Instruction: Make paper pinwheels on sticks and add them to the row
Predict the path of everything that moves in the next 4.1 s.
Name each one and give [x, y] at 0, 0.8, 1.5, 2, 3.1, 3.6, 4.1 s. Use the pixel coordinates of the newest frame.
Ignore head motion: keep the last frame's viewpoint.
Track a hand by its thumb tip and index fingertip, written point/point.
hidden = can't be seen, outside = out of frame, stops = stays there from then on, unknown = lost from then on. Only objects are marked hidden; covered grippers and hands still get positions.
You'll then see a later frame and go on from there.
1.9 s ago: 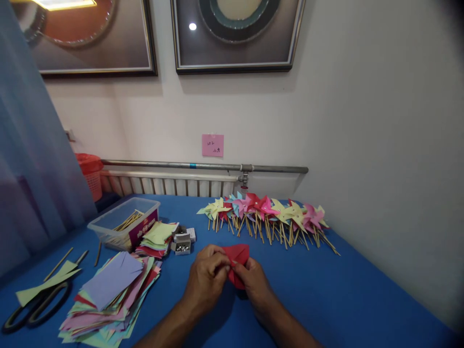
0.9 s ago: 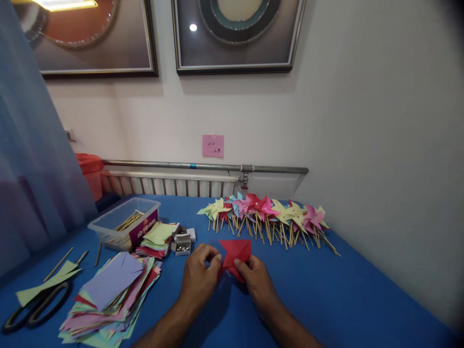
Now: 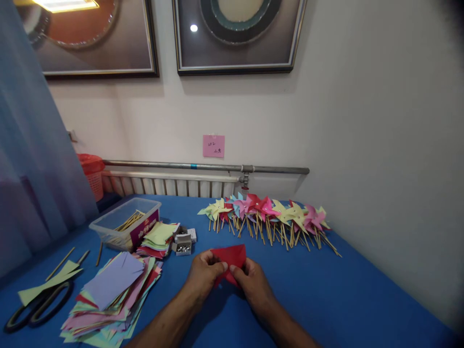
left hand: [230, 263]/[223, 263] [226, 272]/[226, 265] [223, 257]/[217, 251] [230, 258]/[224, 254] [223, 261]/[229, 265] stops
right hand: [228, 264]/[224, 258] [226, 271]/[221, 267] [223, 267]/[224, 260] [229, 259]/[232, 262] [229, 263]/[231, 266] [227, 264]/[229, 264] [226, 263]/[228, 261]

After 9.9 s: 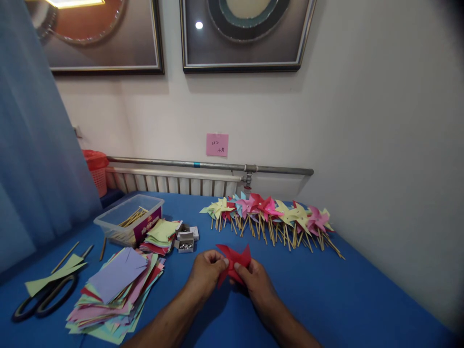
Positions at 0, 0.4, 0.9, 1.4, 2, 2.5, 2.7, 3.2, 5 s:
right hand: [230, 260]/[230, 265] [229, 261]/[229, 267] [227, 263]/[228, 272] [236, 254]/[234, 267] [237, 254]/[240, 269] [239, 252]/[244, 270] [237, 254]/[237, 266] [232, 260]/[230, 260] [236, 258]/[236, 263]

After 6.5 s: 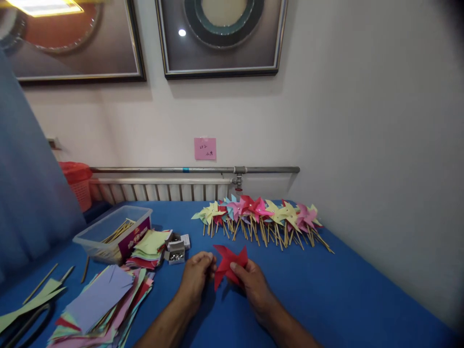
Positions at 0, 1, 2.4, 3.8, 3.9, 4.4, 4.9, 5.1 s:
red paper pinwheel: [229, 265] [227, 267] [225, 278] [224, 274] [224, 275] [223, 278] [222, 265] [224, 265]
left hand: [216, 252]/[214, 263] [224, 256]/[217, 271] [220, 267]/[228, 267] [225, 274]/[223, 266] [225, 275]/[223, 267] [223, 278]/[221, 272] [218, 264]/[215, 257] [222, 263]/[217, 257]
right hand: [229, 259]/[227, 261] [226, 263]/[224, 264] [221, 274]/[221, 277] [220, 270]/[218, 271] [219, 272]/[218, 273] [221, 275]/[217, 275] [228, 265]/[223, 261] [221, 269]/[222, 261]

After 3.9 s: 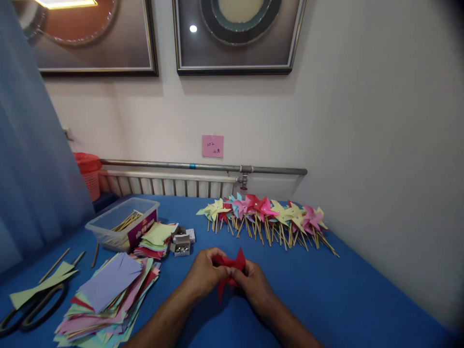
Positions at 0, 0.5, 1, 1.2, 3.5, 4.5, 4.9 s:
red paper pinwheel: [230, 270] [228, 273] [228, 260] [230, 260] [233, 264] stops
left hand: [231, 270]/[228, 262] [228, 272]/[227, 267] [224, 259]/[221, 253] [229, 258]/[223, 252] [234, 263]/[227, 263] [214, 245]/[212, 248] [179, 241]/[180, 246]
right hand: [225, 267]/[223, 268] [226, 270]/[223, 270] [235, 260]/[229, 257] [228, 264]/[227, 257] [229, 261]/[230, 260] [231, 260]/[231, 260] [231, 263]/[233, 264]

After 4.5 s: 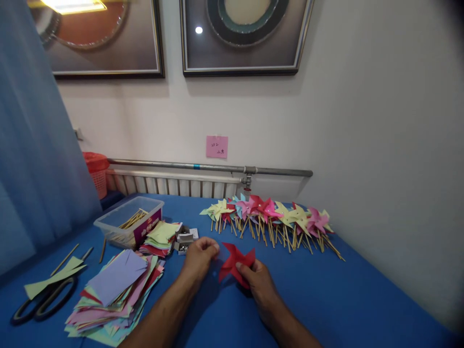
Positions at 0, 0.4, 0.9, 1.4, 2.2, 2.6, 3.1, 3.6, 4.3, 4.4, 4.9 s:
left hand: [218, 245]/[216, 248] [183, 240]/[184, 244] [183, 244]/[184, 244] [182, 244]/[183, 249] [183, 247]/[184, 250] [183, 249]/[185, 252] [185, 248]/[185, 253] [186, 248]/[186, 251] [184, 246]/[184, 251] [184, 246]/[184, 250] [186, 244]/[189, 247]

